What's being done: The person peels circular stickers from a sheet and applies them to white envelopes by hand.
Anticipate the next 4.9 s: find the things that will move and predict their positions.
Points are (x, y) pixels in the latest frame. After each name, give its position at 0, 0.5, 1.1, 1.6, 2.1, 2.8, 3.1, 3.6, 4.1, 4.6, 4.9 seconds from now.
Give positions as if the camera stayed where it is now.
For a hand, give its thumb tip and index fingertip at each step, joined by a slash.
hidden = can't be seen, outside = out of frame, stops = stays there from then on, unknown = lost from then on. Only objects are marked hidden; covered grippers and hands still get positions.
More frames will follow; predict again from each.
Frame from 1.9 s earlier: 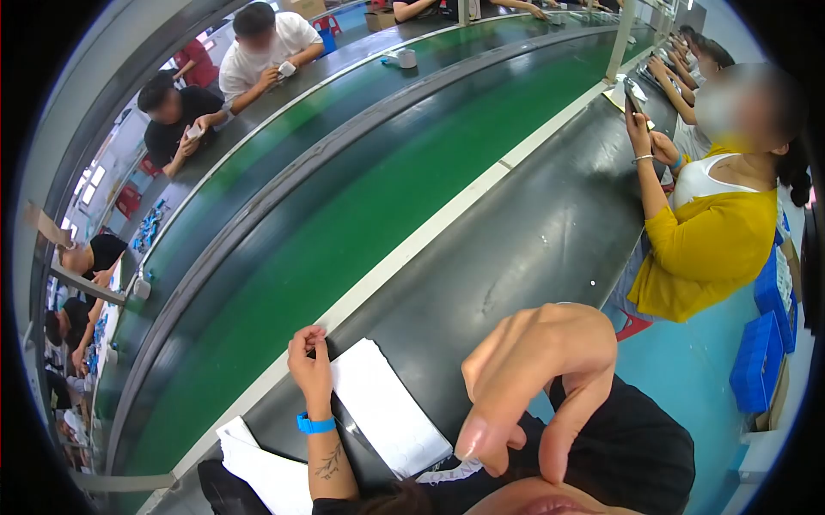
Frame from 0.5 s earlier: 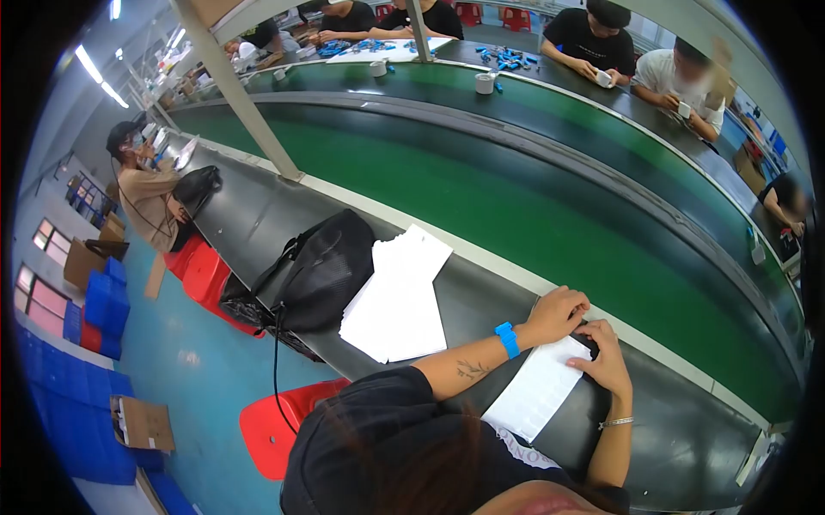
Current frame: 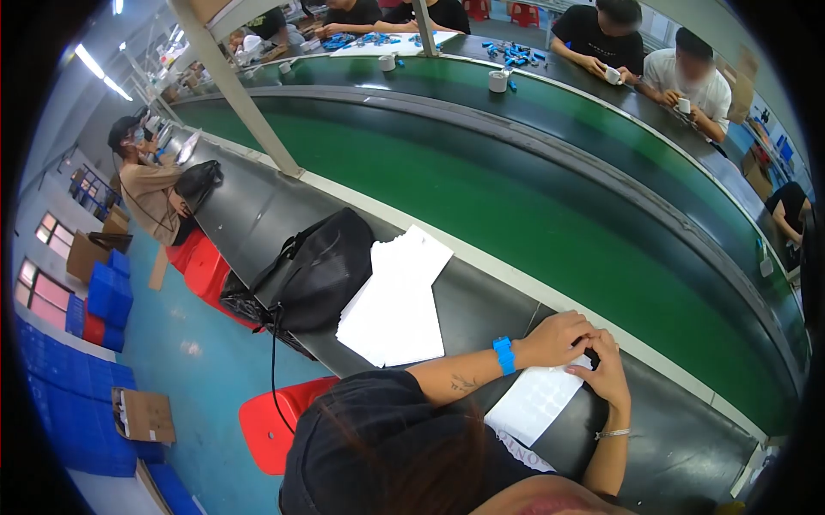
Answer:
white rectangular sticker sheet: (538, 397) (538, 392) (540, 395) (602, 402) (619, 431) (620, 430) (622, 430) (623, 427) (614, 425) stops
left hand: (586, 341)/(588, 336) (583, 353)/(585, 345) (584, 368)/(586, 362) (588, 348)/(591, 355) (584, 364)/(595, 357) (586, 365)/(598, 360) (588, 360)/(600, 356) (585, 364)/(597, 360) stops
right hand: (567, 373)/(581, 347) (575, 376)/(591, 357) (580, 376)/(591, 365) (583, 375)/(591, 368) (595, 376)/(598, 371) (595, 369)/(599, 368) (602, 368)/(601, 365) (605, 370)/(605, 369) (593, 373)/(599, 368) (595, 375)/(595, 372) (604, 372)/(606, 367)

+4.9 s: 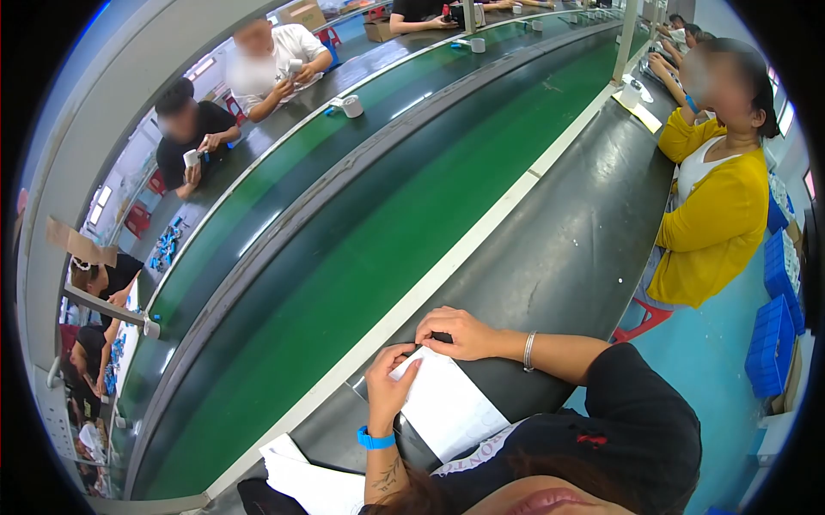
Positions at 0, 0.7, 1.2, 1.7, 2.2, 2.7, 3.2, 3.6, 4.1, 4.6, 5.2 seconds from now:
left hand: (419, 361)/(411, 346) (416, 357)/(412, 345) (419, 365)/(415, 346) (419, 369)/(416, 350) (420, 370)/(413, 348) (419, 370)/(411, 348) (422, 371)/(416, 348) (421, 367)/(416, 346) (421, 361)/(413, 343) (414, 357)/(410, 347) (404, 352)/(402, 342)
right hand: (427, 344)/(422, 341) (425, 341)/(430, 339) (424, 343)/(416, 336) (427, 335)/(418, 326) (425, 335)/(411, 321) (422, 335)/(404, 325) (429, 327)/(419, 317) (425, 333)/(417, 318) (423, 340)/(424, 332) (423, 358)/(422, 347) (422, 338)/(421, 330)

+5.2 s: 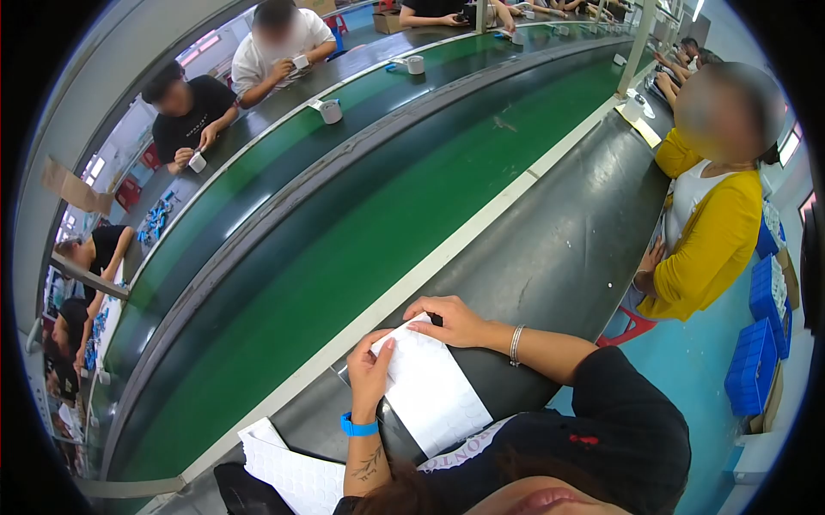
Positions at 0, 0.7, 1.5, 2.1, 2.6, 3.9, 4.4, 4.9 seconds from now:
right hand: (411, 327)/(410, 319) (411, 335)/(411, 326) (368, 382)/(360, 361) (407, 339)/(405, 328) (413, 357)/(408, 342) (413, 359)/(402, 334) (408, 358)/(398, 337) (418, 344)/(398, 317)

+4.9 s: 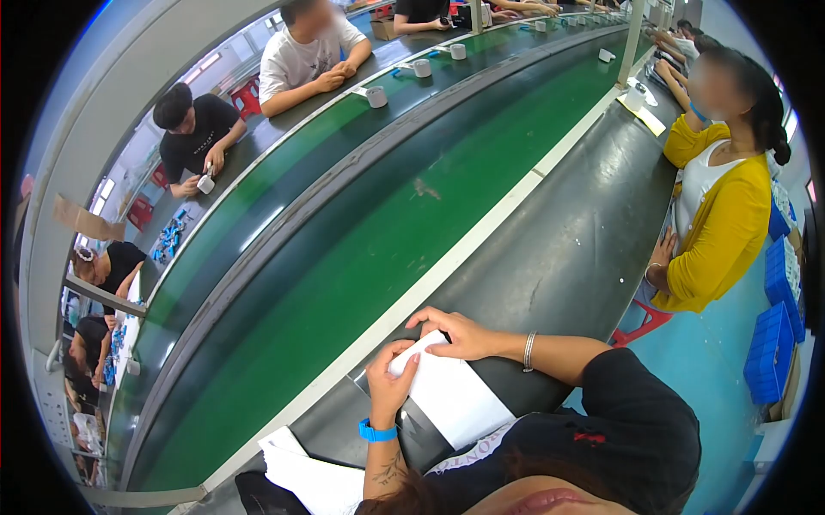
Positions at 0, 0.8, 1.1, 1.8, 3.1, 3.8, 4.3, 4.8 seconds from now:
white rectangular sticker sheet: (449, 391) (452, 388) (455, 389) (457, 390) (455, 384) (440, 375) (440, 378) (438, 386)
left hand: (416, 354)/(410, 344) (411, 346)/(408, 339) (413, 348)/(411, 338) (420, 353)/(415, 343) (413, 348)/(399, 333) (390, 341)/(377, 328) (391, 343)/(382, 330) (395, 344)/(389, 333)
right hand: (431, 350)/(410, 325) (427, 340)/(425, 332) (427, 343)/(423, 335) (427, 343)/(429, 338) (426, 330)/(425, 327) (433, 301)/(419, 295) (432, 313)/(426, 298) (429, 330)/(421, 320)

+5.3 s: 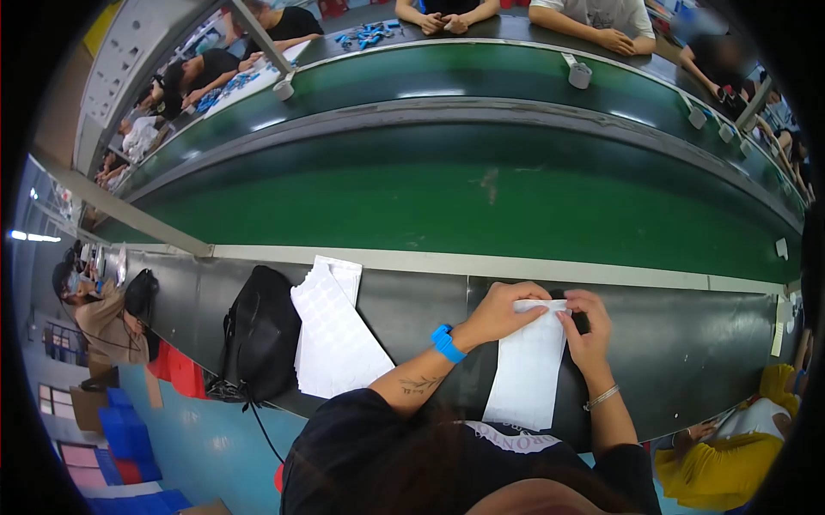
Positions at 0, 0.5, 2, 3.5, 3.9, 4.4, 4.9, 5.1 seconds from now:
white rectangular sticker sheet: (528, 364) (528, 370) (546, 367) (536, 373) (540, 376) (540, 379) stops
right hand: (560, 313)/(568, 303) (550, 321)/(564, 312) (586, 293)/(585, 285) (573, 308)/(580, 298) (562, 321)/(574, 302) (556, 329)/(566, 303) (561, 326)/(565, 313) (555, 329)/(556, 320)

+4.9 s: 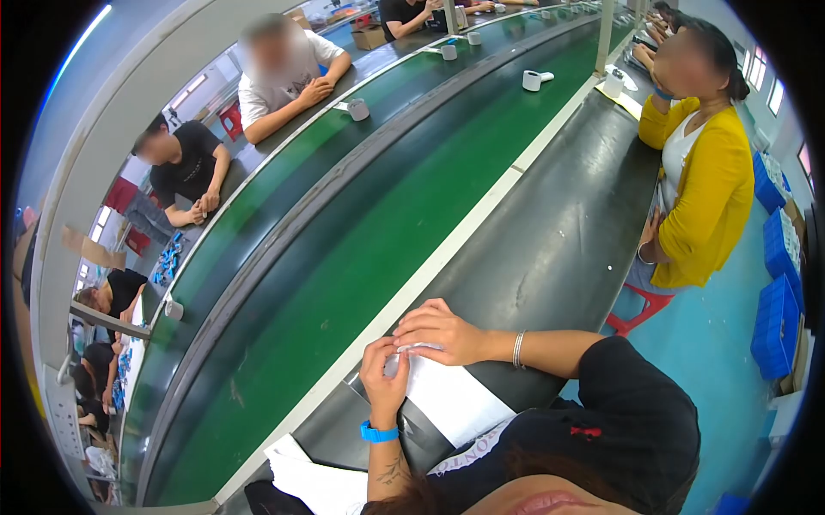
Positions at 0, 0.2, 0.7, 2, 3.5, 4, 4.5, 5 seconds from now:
left hand: (404, 353)/(398, 347) (407, 355)/(401, 349) (406, 353)/(399, 345) (397, 349)/(393, 345) (397, 352)/(393, 347) (394, 354)/(382, 339) stops
right hand: (413, 351)/(401, 343) (414, 356)/(405, 351) (413, 346)/(413, 343) (413, 334)/(405, 319) (411, 338)/(408, 332) (406, 349)/(403, 343) (404, 354)/(401, 349) (404, 348)/(402, 343)

